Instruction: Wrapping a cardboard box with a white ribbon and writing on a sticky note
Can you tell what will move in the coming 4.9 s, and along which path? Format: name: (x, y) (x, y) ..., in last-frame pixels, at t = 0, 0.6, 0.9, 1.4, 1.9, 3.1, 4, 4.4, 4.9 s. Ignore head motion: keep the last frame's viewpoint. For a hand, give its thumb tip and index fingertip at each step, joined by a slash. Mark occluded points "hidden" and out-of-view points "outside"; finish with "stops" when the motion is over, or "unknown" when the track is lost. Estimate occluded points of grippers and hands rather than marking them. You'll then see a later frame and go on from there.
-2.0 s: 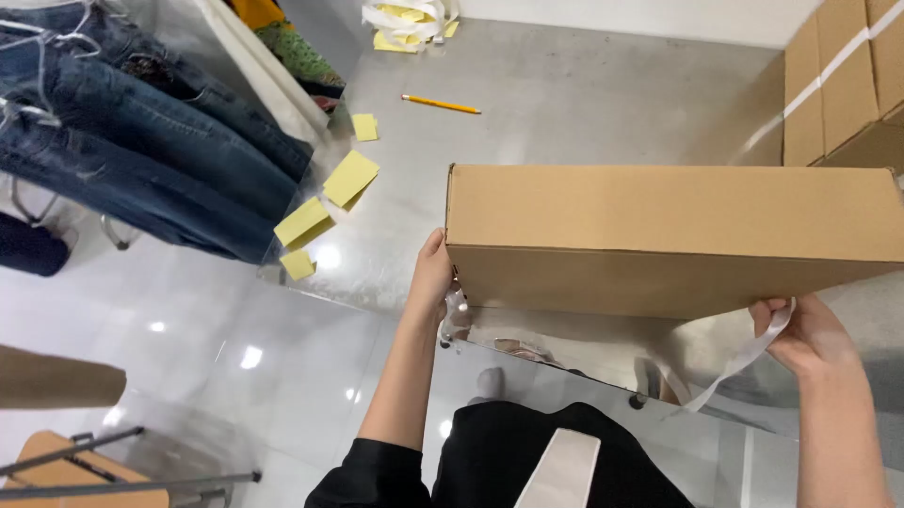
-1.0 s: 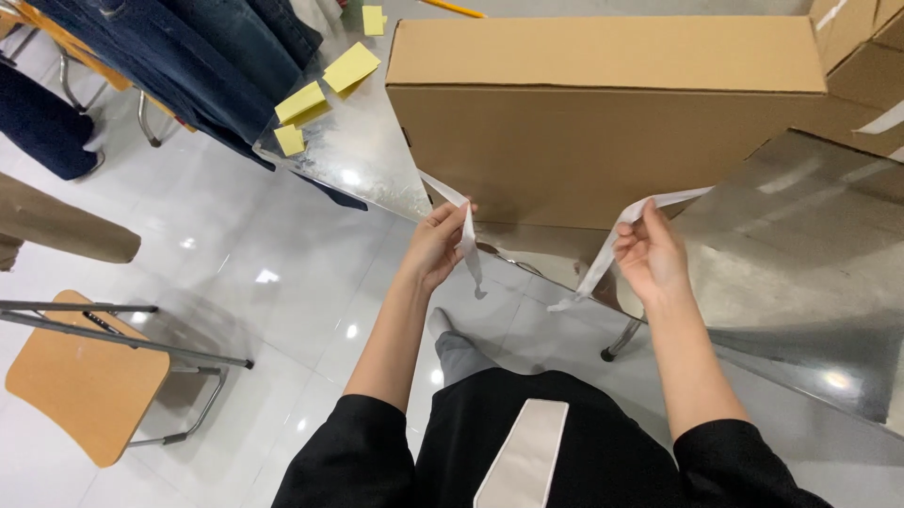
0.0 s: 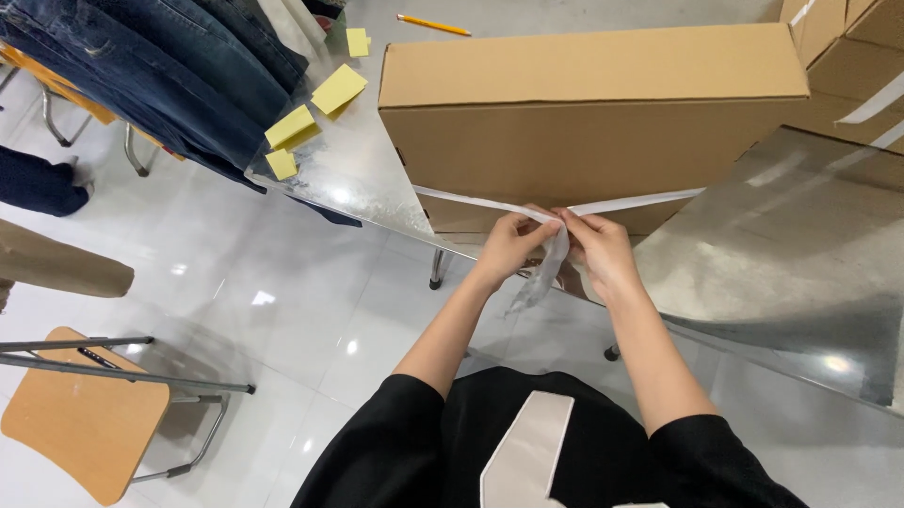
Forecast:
white ribbon: (561, 220) (554, 224) (539, 235) (540, 242) (540, 243) (545, 241) (535, 231) (537, 226) (542, 218)
left hand: (562, 224)/(562, 218) (562, 225)/(551, 222) (552, 249)/(552, 227) (543, 253)/(544, 232) (538, 244)/(543, 234) (538, 235)/(542, 230) (519, 238)/(519, 243) (482, 204)/(483, 209) outside
right hand: (557, 208)/(555, 214) (559, 216)/(554, 231) (546, 253)/(558, 244) (547, 263)/(539, 232) (548, 250)/(550, 263) (554, 255)/(546, 262) (546, 230)/(553, 236) (545, 224)/(553, 239) (549, 222)/(568, 253)

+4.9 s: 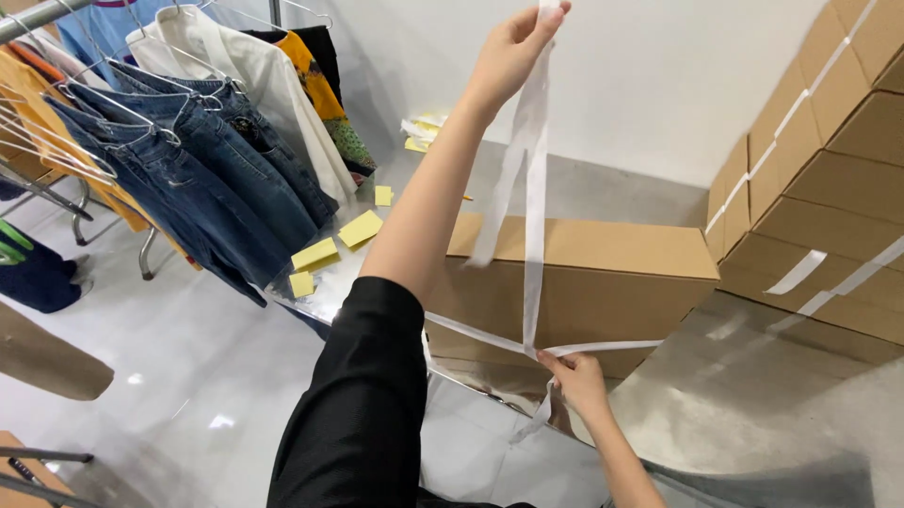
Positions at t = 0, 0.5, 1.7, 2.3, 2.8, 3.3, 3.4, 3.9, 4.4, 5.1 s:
brown cardboard box: (568, 296) (568, 296) (568, 296) (568, 282) (566, 275) (571, 282) (575, 286) (586, 275) (583, 269) (539, 351)
white ribbon: (533, 346) (525, 345) (551, 340) (538, 327) (540, 319) (542, 324) (542, 327) (553, 324) (498, 318) (529, 299)
left hand: (559, 10)/(571, 6) (549, 294)/(517, 312) (567, 240)/(531, 233) (554, 227)/(532, 229) (552, 227)/(548, 193) (592, 291)/(560, 218) (583, 300)/(566, 225) (580, 273)/(569, 205) (497, 260)/(522, 191) (491, 376)/(519, 344)
right hand: (538, 352)/(555, 383) (547, 344)/(557, 368) (561, 352)/(544, 376) (526, 352)/(519, 365) (534, 337)/(527, 352) (536, 336)/(524, 347) (535, 338)/(525, 351) (527, 371)/(522, 386) (550, 375)/(549, 368) (601, 217)/(588, 212)

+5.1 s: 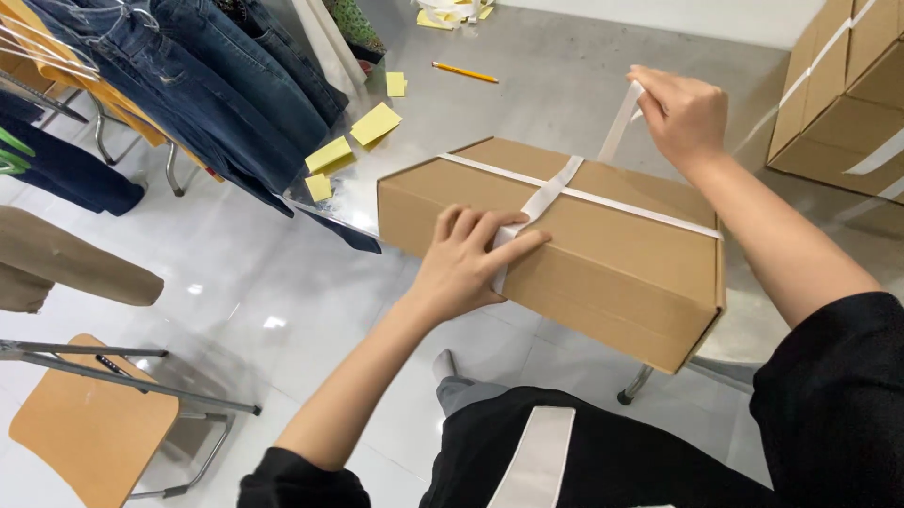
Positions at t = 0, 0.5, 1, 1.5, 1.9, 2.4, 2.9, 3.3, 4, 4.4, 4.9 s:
brown cardboard box: (562, 243) (582, 229) (601, 222) (594, 225) (594, 223) (591, 218) stops
white ribbon: (554, 188) (574, 199) (594, 216) (591, 221) (592, 222) (587, 221) (583, 217) (584, 228) (586, 225) (584, 228) (583, 221)
left hand: (508, 271)/(540, 236) (550, 291)/(587, 278) (591, 311)/(603, 282) (573, 256)/(558, 237) (587, 256)/(573, 254) (581, 255)/(567, 247) (578, 244)/(561, 249) stops
right hand: (647, 82)/(631, 77) (649, 142)/(630, 119) (625, 276)/(613, 262) (580, 347)/(568, 334) (624, 293)/(613, 281) (585, 156)/(582, 150) (580, 85)/(566, 87) (621, 131)/(612, 117) (602, 140)/(591, 144) (607, 145)/(599, 144) (611, 130)/(604, 134)

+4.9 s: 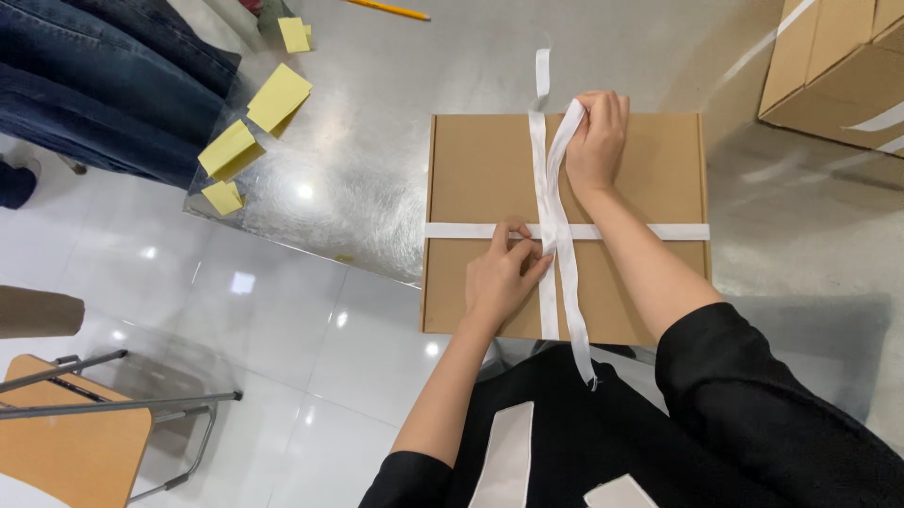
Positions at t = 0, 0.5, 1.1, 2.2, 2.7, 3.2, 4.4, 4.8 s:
left hand: (548, 258)/(533, 265) (551, 261)/(536, 258) (551, 257)/(537, 255) (548, 239)/(536, 218) (598, 224)/(566, 229) (581, 115)/(581, 119) (567, 257)/(558, 236) (569, 243)/(561, 242)
right hand: (586, 106)/(577, 112) (576, 140)/(559, 130) (567, 323)/(569, 320) (558, 207)/(571, 206) (580, 167)/(582, 157) (565, 216)/(562, 207) (570, 163)/(570, 172) (578, 174)/(577, 157)

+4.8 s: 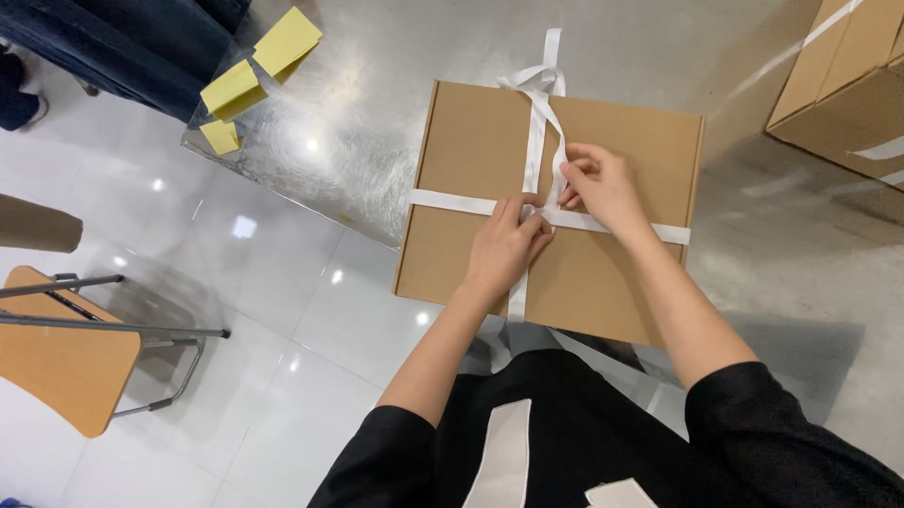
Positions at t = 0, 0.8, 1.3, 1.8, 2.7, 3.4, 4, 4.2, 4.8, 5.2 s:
brown cardboard box: (548, 212) (532, 250) (537, 253) (544, 238) (549, 217) stops
white ribbon: (542, 212) (509, 253) (509, 269) (522, 238) (538, 216) (538, 214) (529, 220) (522, 234) (501, 253) (506, 256)
left hand: (546, 236)/(539, 234) (486, 342)/(491, 310) (501, 350)/(514, 318) (499, 281)/(502, 258) (538, 190)/(531, 175) (527, 153)/(507, 127) (507, 199)/(509, 199) (511, 204)/(510, 197) (493, 253)/(488, 216) (494, 263)/(499, 217)
right hand: (566, 170)/(570, 152) (511, 376)/(509, 379) (528, 387)/(533, 381) (549, 316)/(546, 310) (545, 117)/(565, 116) (584, 115)/(611, 103) (533, 147)/(514, 153) (512, 232)/(493, 231) (487, 288)/(467, 285) (515, 303)/(508, 282)

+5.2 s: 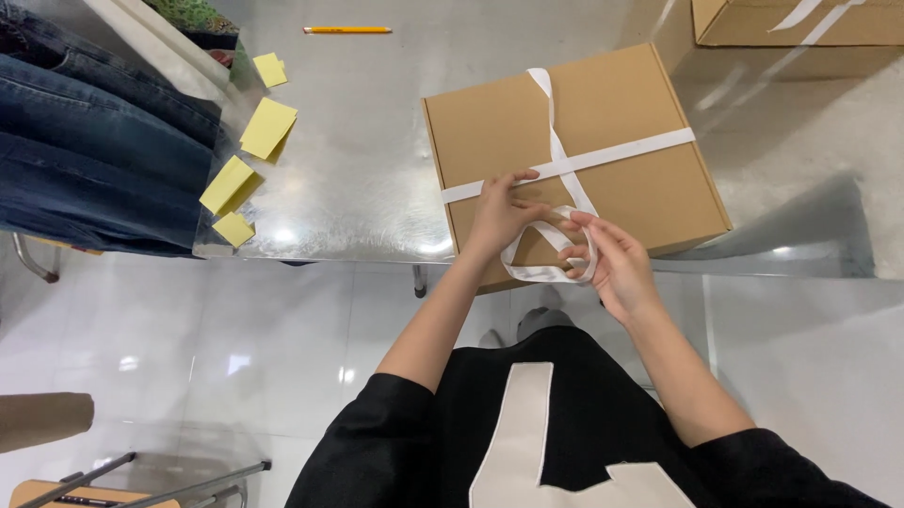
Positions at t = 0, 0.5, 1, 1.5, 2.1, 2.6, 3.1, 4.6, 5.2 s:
white ribbon: (559, 198) (562, 197) (560, 199) (561, 192) (557, 171) (546, 166) (553, 167) (552, 176) (550, 164)
left hand: (547, 213)/(534, 172) (540, 207)/(540, 196) (528, 197)/(533, 173) (521, 167)/(524, 156) (536, 160)/(531, 154) (545, 101)/(507, 54) (529, 80)/(532, 82) (510, 20)/(501, 23) (515, 119)/(513, 107)
right hand: (591, 227)/(573, 217) (572, 248)/(562, 236) (573, 225)/(559, 230) (587, 220)/(567, 227) (563, 181)/(547, 183) (529, 82)/(540, 113) (539, 57)/(552, 23) (566, 88)/(566, 84) (570, 186)/(588, 178)

